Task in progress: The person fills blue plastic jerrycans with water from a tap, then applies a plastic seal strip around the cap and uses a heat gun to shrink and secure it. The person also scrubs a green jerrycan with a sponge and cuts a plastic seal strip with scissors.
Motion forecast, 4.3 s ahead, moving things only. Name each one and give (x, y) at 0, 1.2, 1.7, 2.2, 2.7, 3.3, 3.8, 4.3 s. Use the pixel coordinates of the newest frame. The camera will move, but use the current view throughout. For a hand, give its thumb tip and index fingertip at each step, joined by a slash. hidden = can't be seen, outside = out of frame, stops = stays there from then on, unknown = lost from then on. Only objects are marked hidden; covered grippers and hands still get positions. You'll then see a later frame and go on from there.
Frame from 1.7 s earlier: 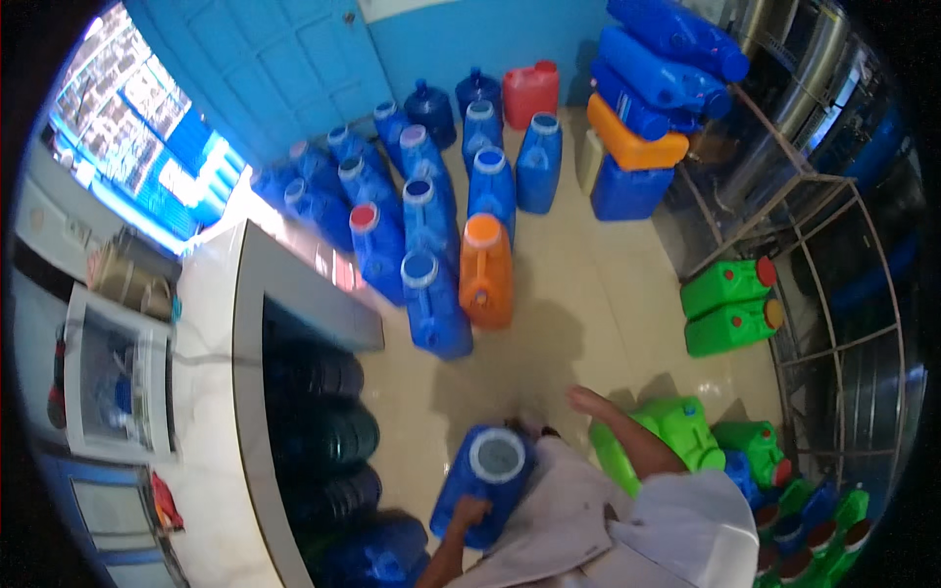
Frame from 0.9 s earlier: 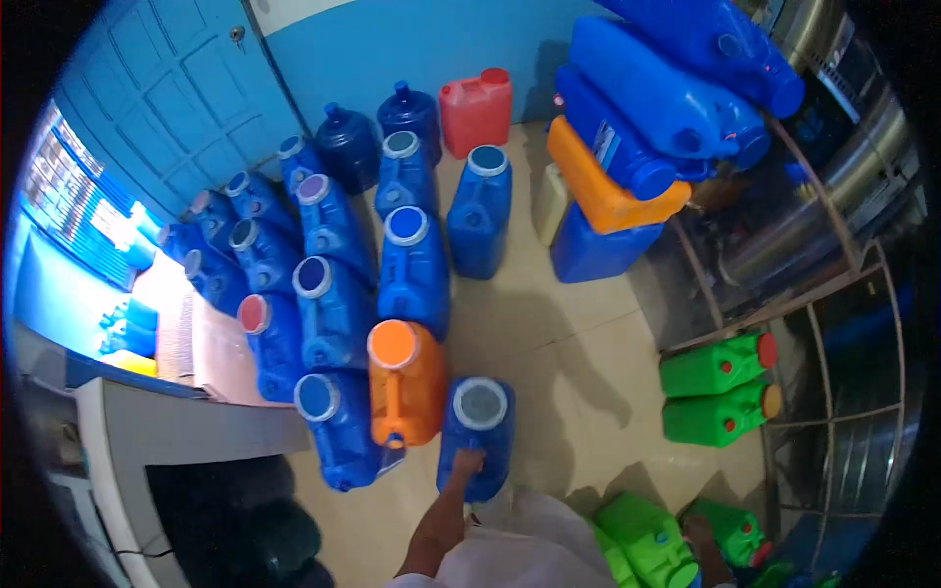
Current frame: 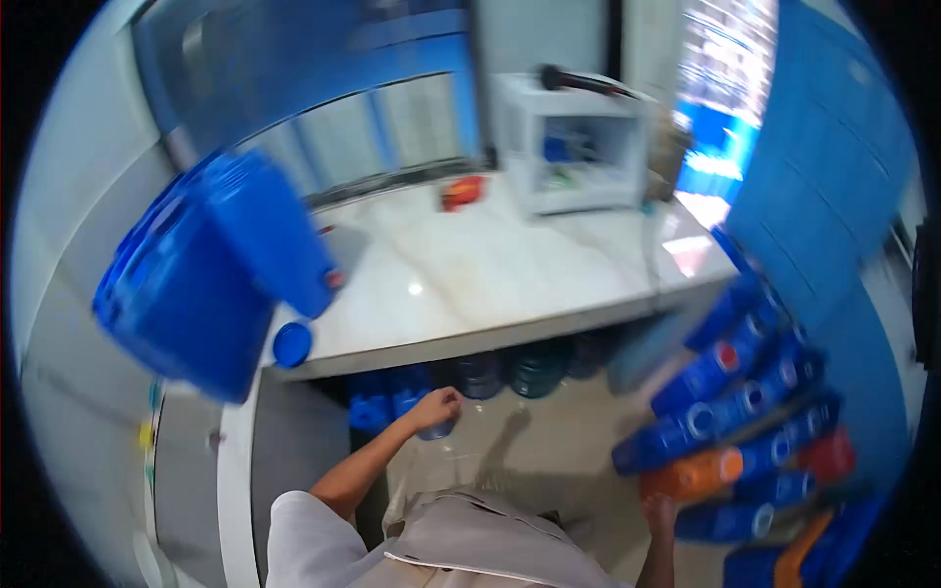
blue jerrycan with small green cap: (272, 232) (272, 232) (266, 227) (246, 229) (260, 196) (256, 185) (287, 164) (287, 164)
blue jerrycan with small blue cap: (184, 301) (184, 301) (184, 301) (184, 301) (184, 301) (184, 301) (176, 307) (283, 342)
round blue lid: (293, 344) (199, 242) (231, 166) (216, 168) (242, 162) (235, 159) stops
round dark purple-blue lid: hidden (158, 199) (158, 199) (158, 199) (158, 199) (158, 199) (177, 219) (395, 236)
left hand: (458, 405)/(461, 401) (180, 249)/(186, 248) (220, 174)/(223, 175) (197, 178)/(198, 174) (215, 172)/(208, 179) (135, 252)/(141, 247) (102, 308)/(108, 307) (421, 248)/(411, 247)
right hand: (656, 492)/(653, 492) (312, 160)/(304, 163) (247, 143)/(237, 154) (231, 160)/(231, 158) (248, 138)/(246, 148) (282, 162)/(277, 159) (368, 190)/(359, 207) (386, 227)/(376, 288)

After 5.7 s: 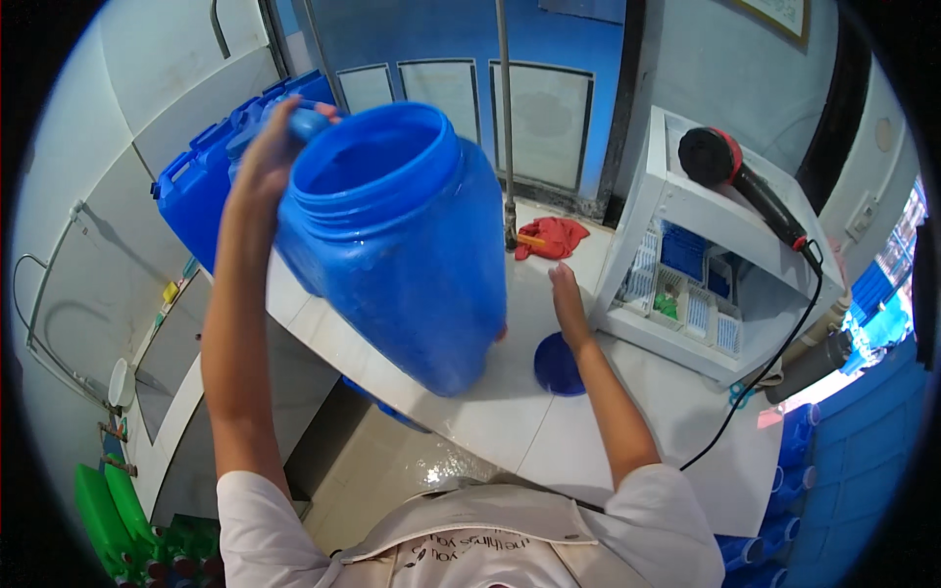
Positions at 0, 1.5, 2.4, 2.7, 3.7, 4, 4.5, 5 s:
blue jerrycan with small green cap: (262, 162) (262, 162) (262, 162) (262, 162) (338, 202) (309, 194) (272, 215) (277, 222)
blue jerrycan with small blue cap: (400, 250) (444, 217) stops
small white printed seal: hidden hidden (508, 387) (677, 309) hidden hidden hidden hidden
left hand: (294, 101)/(316, 113) (336, 362)/(348, 360) (504, 382)/(507, 379) (418, 378)/(428, 375) (284, 153)/(302, 150) (283, 168)/(299, 165) (217, 266)/(228, 255) (206, 274)/(220, 265)
right hand: (544, 281)/(554, 265) (700, 316)/(706, 313) (524, 383)/(519, 382) (686, 321)/(692, 315) (305, 272)/(324, 245) (300, 244)/(335, 228) (355, 187)/(368, 195) (443, 370)/(439, 366)

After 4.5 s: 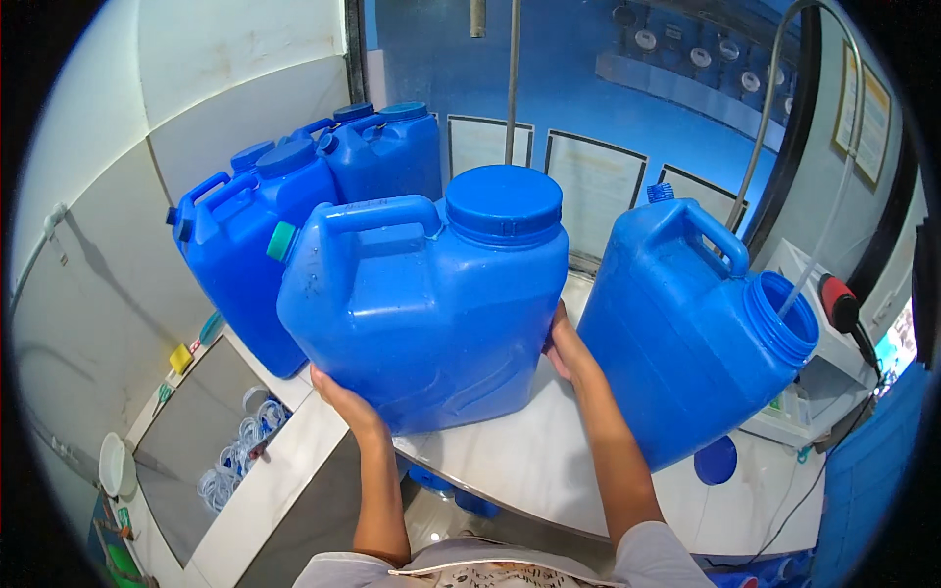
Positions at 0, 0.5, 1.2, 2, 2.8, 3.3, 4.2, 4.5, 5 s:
blue jerrycan with small green cap: (429, 309) (401, 307) (432, 332) stops
small blue printed seal sleeve: hidden hidden hidden (815, 439) (559, 466) (439, 372) (297, 230) stops
red and black heat gun: (844, 312) (844, 312) (844, 312) (844, 312) (835, 294) (899, 375) (763, 551) (727, 540) (701, 528)
left hand: (311, 367)/(319, 344) (294, 378)/(305, 358) (658, 507)/(668, 497) (813, 441)/(810, 440) (551, 487)/(540, 469) (239, 230)/(237, 250) (314, 238)/(297, 241) (299, 232)/(281, 222) (306, 236)/(308, 211)
right hand: (556, 289)/(537, 290) (680, 489)/(664, 485) (772, 363)/(783, 347) (818, 444)/(815, 436) (834, 305)/(834, 292) (892, 409)/(885, 405) outside/(729, 569) outside/(689, 557) outside/(660, 548)

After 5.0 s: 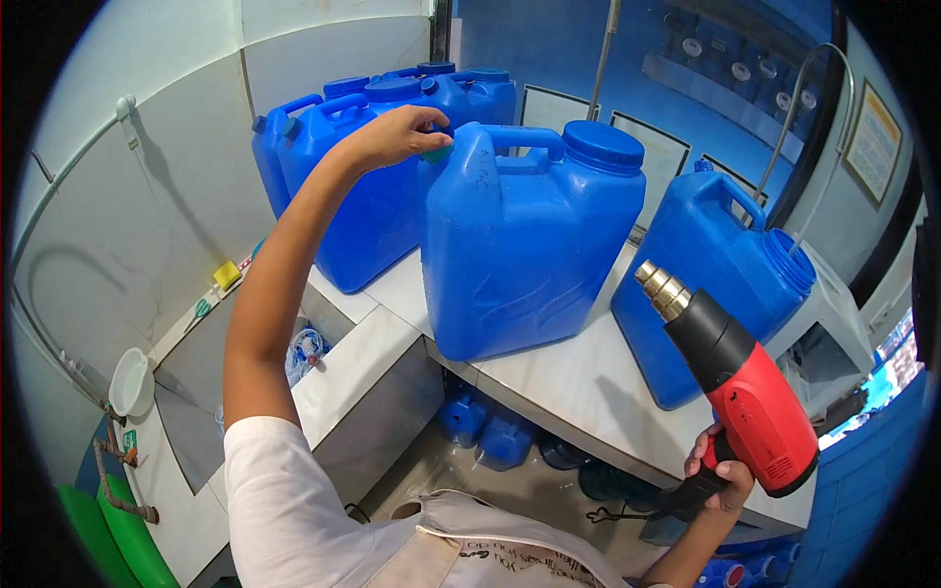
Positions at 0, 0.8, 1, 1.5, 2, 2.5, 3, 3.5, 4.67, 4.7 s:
small blue printed seal sleeve: (438, 137) (423, 134) (414, 137) (438, 146) (443, 146) (444, 145) (445, 146) (444, 149) hidden hidden
red and black heat gun: (747, 394) (729, 357) (727, 360) (725, 357) (651, 182) (572, 87) (553, 64) (565, 71) (822, 398) (838, 410)
left hand: (454, 140)/(445, 127) (423, 121)/(418, 115) (415, 120)/(415, 123) (432, 142)/(424, 121) (456, 157)/(401, 123) (454, 158)/(385, 152) (456, 157)/(385, 159) (451, 160)/(387, 157) (395, 120)/(402, 114) (401, 122)/(405, 118)
right hand: (723, 470)/(713, 424) (710, 442)/(693, 381) (709, 444)/(690, 384) (714, 438)/(684, 384) (653, 270)/(632, 255) (579, 153)/(581, 156) (548, 138)/(565, 151) (570, 146)/(576, 155) (795, 453)/(795, 422) (815, 470)/(818, 431)

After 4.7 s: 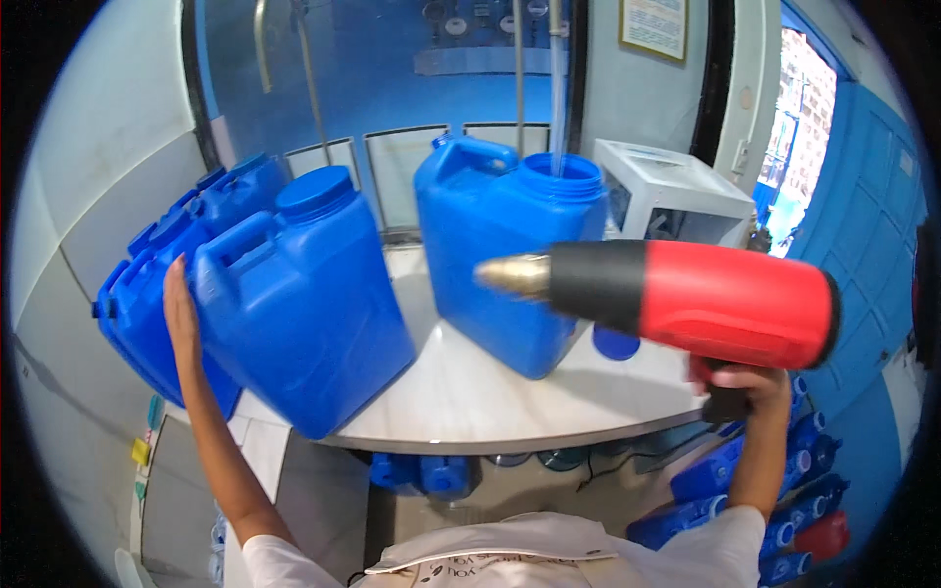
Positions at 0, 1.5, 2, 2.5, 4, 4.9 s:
blue jerrycan with small green cap: (301, 306) (309, 307) (310, 323) (354, 302) (332, 315) (332, 315)
red and black heat gun: (691, 301) (683, 171) stops
large white printed seal band: hidden hidden hidden hidden (631, 259) (678, 307)
left hand: (170, 268)/(178, 258) (289, 381)/(263, 393) (248, 337)/(247, 325) (294, 227)/(253, 224) (676, 285)/(668, 271) (667, 286)/(658, 281)
right hand: (704, 380)/(688, 332) (367, 229)/(348, 244) (403, 341)/(408, 321) (644, 276)/(641, 271) (655, 223)/(655, 212) (674, 321)/(681, 295)

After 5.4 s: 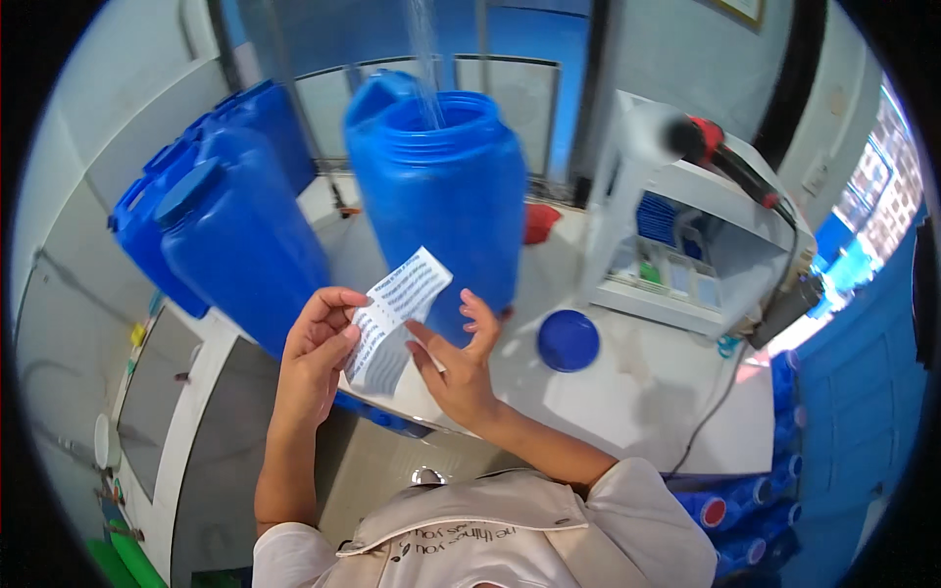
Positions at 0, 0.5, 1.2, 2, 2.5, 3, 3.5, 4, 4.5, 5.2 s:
blue jerrycan with small green cap: (243, 243) (243, 243) (243, 243) (258, 251) (261, 249) (261, 245) (259, 245) (254, 252) (262, 250) (263, 250)
red and black heat gun: (712, 150) (712, 150) (712, 150) (712, 150) (712, 150) (712, 150) (717, 152) (834, 287) (361, 260) (245, 104)
large white printed seal band: (394, 316) (211, 233) (208, 189) (213, 189) (215, 192) (206, 195) (205, 191) (205, 192) (210, 189) (204, 194)
left hand: (353, 329)/(359, 298) (178, 250)/(188, 222) (169, 199)/(175, 179) (161, 194)/(181, 181) (165, 203)/(188, 197) (184, 226)/(165, 213) (189, 224)/(164, 214) (189, 224)/(171, 211) (207, 220)/(181, 206) (214, 220)/(180, 209)
right hand: (413, 352)/(413, 322) (230, 237)/(230, 202) (239, 143)/(222, 136) (219, 107)/(249, 99) (231, 107)/(246, 118) (646, 122)/(645, 61) (715, 163)/(727, 157) (807, 344)/(801, 318) (338, 357)/(341, 330) (241, 142)/(269, 176)

